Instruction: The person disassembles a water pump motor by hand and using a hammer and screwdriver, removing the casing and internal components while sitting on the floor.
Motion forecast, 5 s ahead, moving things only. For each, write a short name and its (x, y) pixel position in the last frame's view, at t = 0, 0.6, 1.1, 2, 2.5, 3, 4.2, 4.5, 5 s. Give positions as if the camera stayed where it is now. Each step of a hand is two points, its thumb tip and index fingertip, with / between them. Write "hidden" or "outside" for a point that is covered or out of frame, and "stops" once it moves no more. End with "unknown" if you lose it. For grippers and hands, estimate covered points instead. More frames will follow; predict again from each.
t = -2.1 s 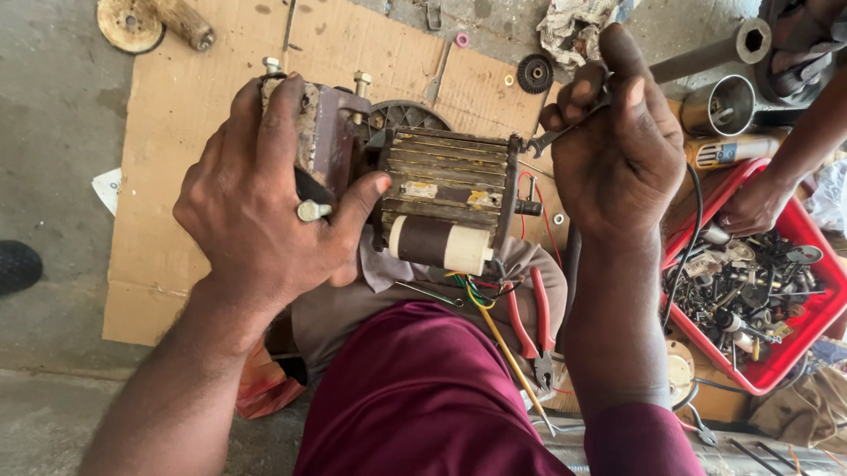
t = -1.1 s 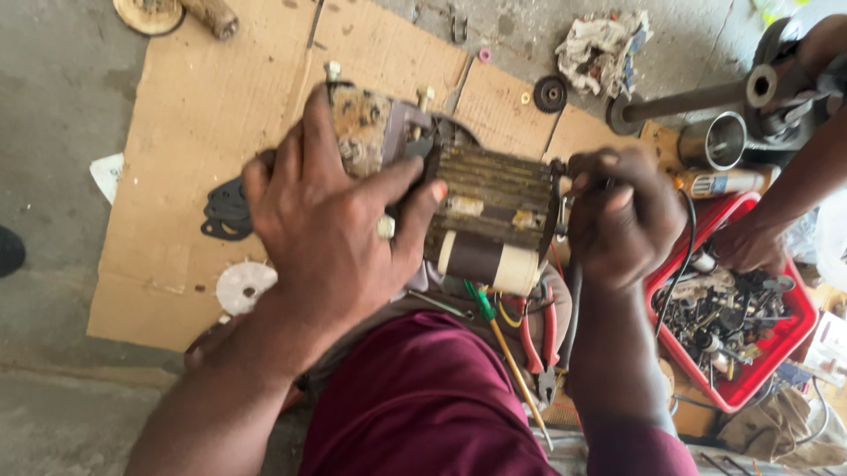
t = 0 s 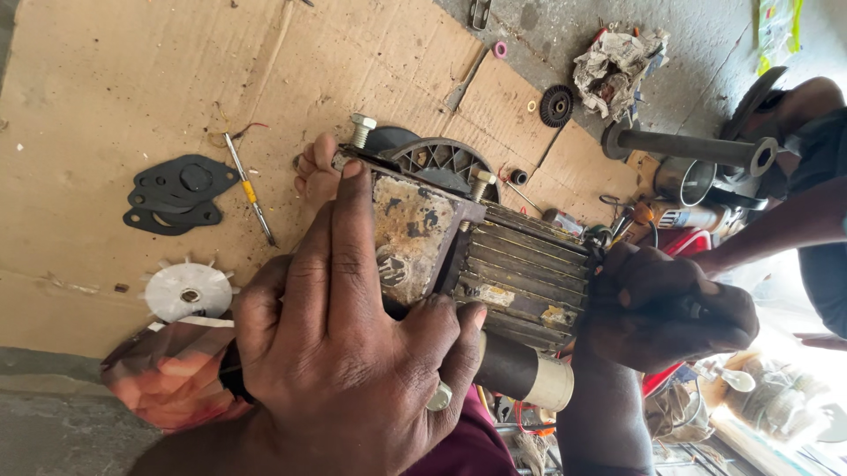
water pump motor with white capacitor: (463, 264) (466, 255) (476, 257) (546, 354) (541, 333) (548, 312) (531, 305) (540, 317) (527, 320)
small steel spanner: (648, 275) (652, 251) (662, 241) hidden hidden hidden hidden hidden hidden
hammer with red-marked head and dark handle: (576, 349) (576, 349) (576, 349) (576, 349) (567, 327) outside outside outside (657, 409)
left hand: (473, 305)/(424, 305) (479, 297)/(414, 304) (487, 297)/(426, 303) (515, 392)/(481, 250) (502, 352)/(469, 245) (508, 340)/(485, 233) (498, 332)/(437, 226) (514, 334)/(460, 230) (500, 340)/(446, 241)
right hand: (720, 338)/(707, 291) (765, 295)/(710, 253) (777, 251)/(726, 211) (584, 329)/(588, 315) (536, 257)/(562, 254) (712, 311)/(691, 273) (758, 373)/(727, 337) (715, 366)/(711, 340) (654, 328)/(656, 288)

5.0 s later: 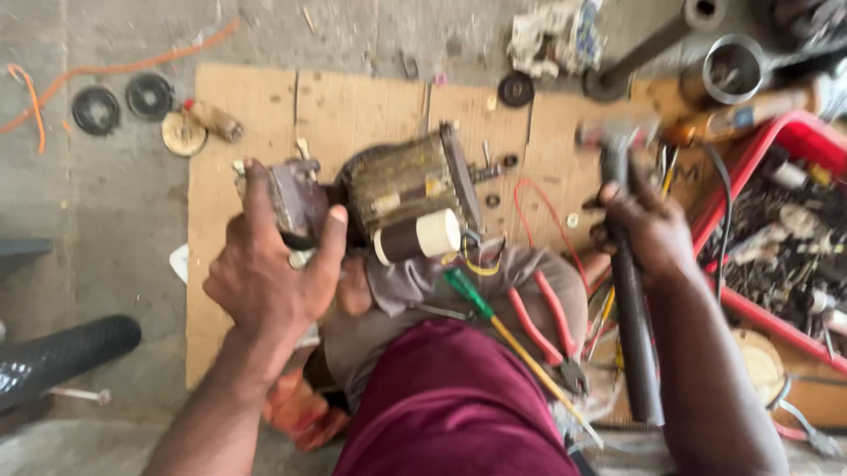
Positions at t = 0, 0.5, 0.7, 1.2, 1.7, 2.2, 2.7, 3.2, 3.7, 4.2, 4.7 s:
water pump motor with white capacitor: (364, 198) (362, 197) (361, 187) (367, 185) (361, 174) (340, 183) (358, 199) (356, 196) (351, 172) (362, 164) (355, 157)
hammer with red-marked head and dark handle: (626, 262) (583, 263) (583, 263) (583, 263) (583, 263) (583, 263) (583, 263) (583, 263) (596, 260) (591, 276) (584, 300)
left hand: (338, 213)/(249, 159) (330, 223)/(239, 169) (335, 213)/(247, 159) (328, 194)/(243, 141) (299, 191)/(229, 140) (276, 192)/(230, 152) (281, 202)/(240, 157) (286, 204)/(244, 152) (272, 174)/(254, 150) (275, 157)/(257, 132) (266, 139)/(264, 128)
right hand: (616, 193)/(623, 159) (532, 190)/(538, 140) (481, 185)/(469, 125) (475, 155)/(477, 140) (477, 167)/(465, 111) (462, 149)/(439, 85) (471, 175)/(483, 145) (473, 174)/(481, 154) (576, 207)/(603, 189) (578, 212)/(572, 177) (565, 218)/(549, 194)

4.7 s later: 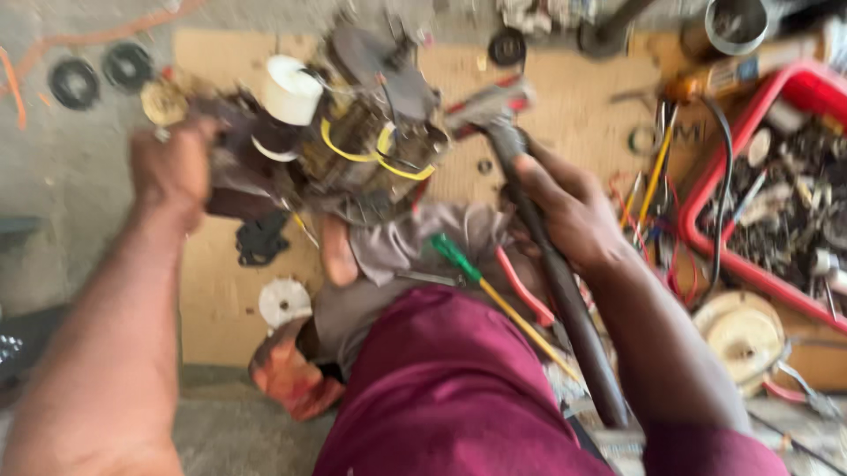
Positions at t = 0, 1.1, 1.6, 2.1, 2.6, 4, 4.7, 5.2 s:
water pump motor with white capacitor: (318, 126) (321, 130) (325, 135) (344, 143) (330, 156) (353, 161) (353, 167) (358, 171)
hammer with red-marked head and dark handle: (549, 249) (570, 232) (531, 175) (601, 241) (555, 233) stops
left hand: (219, 109)/(221, 100) (220, 122)/(228, 119) (210, 138)/(208, 126) (244, 133)/(228, 121) (263, 153)/(245, 131) (283, 164)/(251, 104) (278, 164)/(246, 105) (284, 161)/(255, 96)
right hand: (530, 167)/(517, 147) (555, 143)/(534, 153) (584, 38)/(565, 55) (587, 187)/(579, 186) (477, 169)/(478, 108) (489, 157)/(490, 169) (491, 188)/(495, 192) (490, 199)/(500, 183)

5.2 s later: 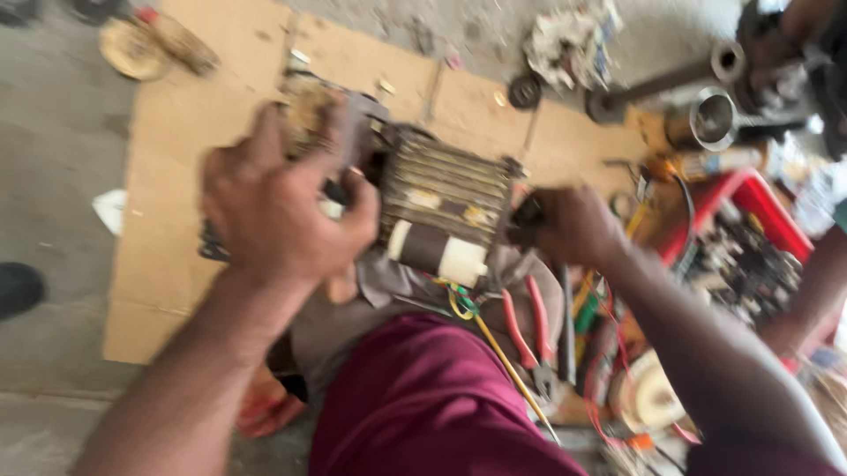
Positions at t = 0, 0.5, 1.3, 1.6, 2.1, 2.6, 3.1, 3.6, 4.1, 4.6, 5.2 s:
water pump motor with white capacitor: (408, 185) (413, 178) (418, 176) (421, 178) (420, 181) (421, 185) (420, 173) (424, 181) (424, 170) (426, 170) (425, 179)
left hand: (358, 165)/(353, 91) (363, 169)/(348, 98) (367, 167)/(355, 98) (371, 168)/(358, 95) (366, 168)/(351, 103) (368, 181)/(356, 107) (367, 162)/(359, 91) (389, 164)/(358, 98) (405, 145)/(356, 88) (384, 137)/(355, 86) (373, 149)/(353, 97)
right hand: (513, 235)/(523, 220) (544, 218)/(542, 214) (521, 228)/(534, 174) (514, 215)/(527, 177) (516, 215)/(521, 188) (503, 208)/(516, 182) (501, 211)/(519, 198) (525, 219)/(532, 172) (534, 189)/(515, 177) (531, 182)/(507, 182) (515, 195)/(517, 205)

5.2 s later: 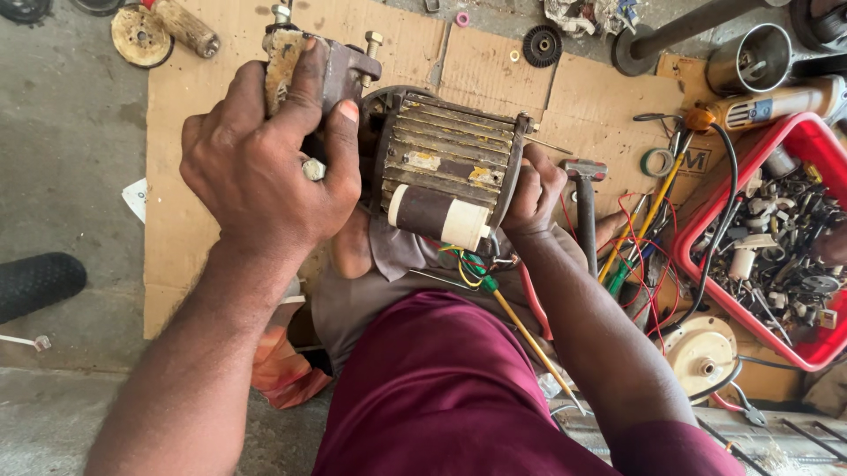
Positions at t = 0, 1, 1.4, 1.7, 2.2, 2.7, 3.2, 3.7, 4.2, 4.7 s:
left hand: (339, 115)/(313, 59) (342, 107)/(314, 56) (340, 112)/(317, 42) (340, 113)/(312, 52) (334, 107)/(312, 42) (339, 117)/(303, 54) (345, 113)/(312, 48) (344, 106)/(310, 44) (341, 108)/(314, 44) (343, 108)/(315, 52)
right hand: (510, 164)/(515, 175) (533, 167)/(533, 165) (532, 189)/(518, 199) (530, 188)/(525, 197) (522, 186)/(535, 178) (552, 171)/(528, 190) (526, 231)/(525, 222) (543, 155)/(499, 203) (515, 195)/(532, 164) (517, 187)/(522, 145)

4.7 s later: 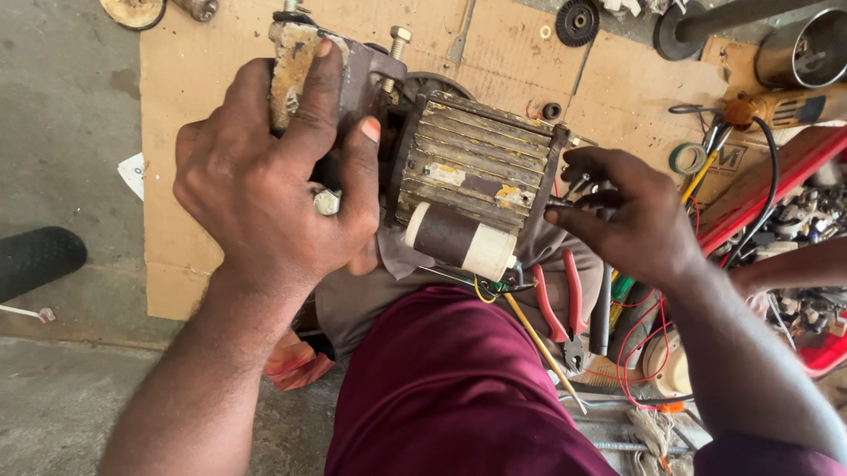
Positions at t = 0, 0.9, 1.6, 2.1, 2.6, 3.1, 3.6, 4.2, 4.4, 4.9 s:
water pump motor with white capacitor: (430, 156) (421, 159) (417, 173) (383, 180) (426, 143) (403, 125) (496, 152) (475, 111) (486, 113) (527, 130)
left hand: (358, 126)/(327, 59) (347, 142)/(318, 68) (363, 181)/(258, 55) (445, 235)/(355, 131) (411, 185)/(397, 121) (424, 205)/(268, 164) (435, 164)/(395, 49) (349, 99)/(307, 17) (333, 39)/(333, 24) (375, 72)/(384, 58)
right hand: (554, 209)/(565, 159) (544, 236)/(567, 214) (543, 246)/(546, 186) (497, 188)/(485, 168) (421, 306)/(443, 228) (538, 45)/(529, 52) (606, 229)/(595, 204) (623, 82)/(587, 47) (640, 31)/outside (670, 60)/(642, 25)

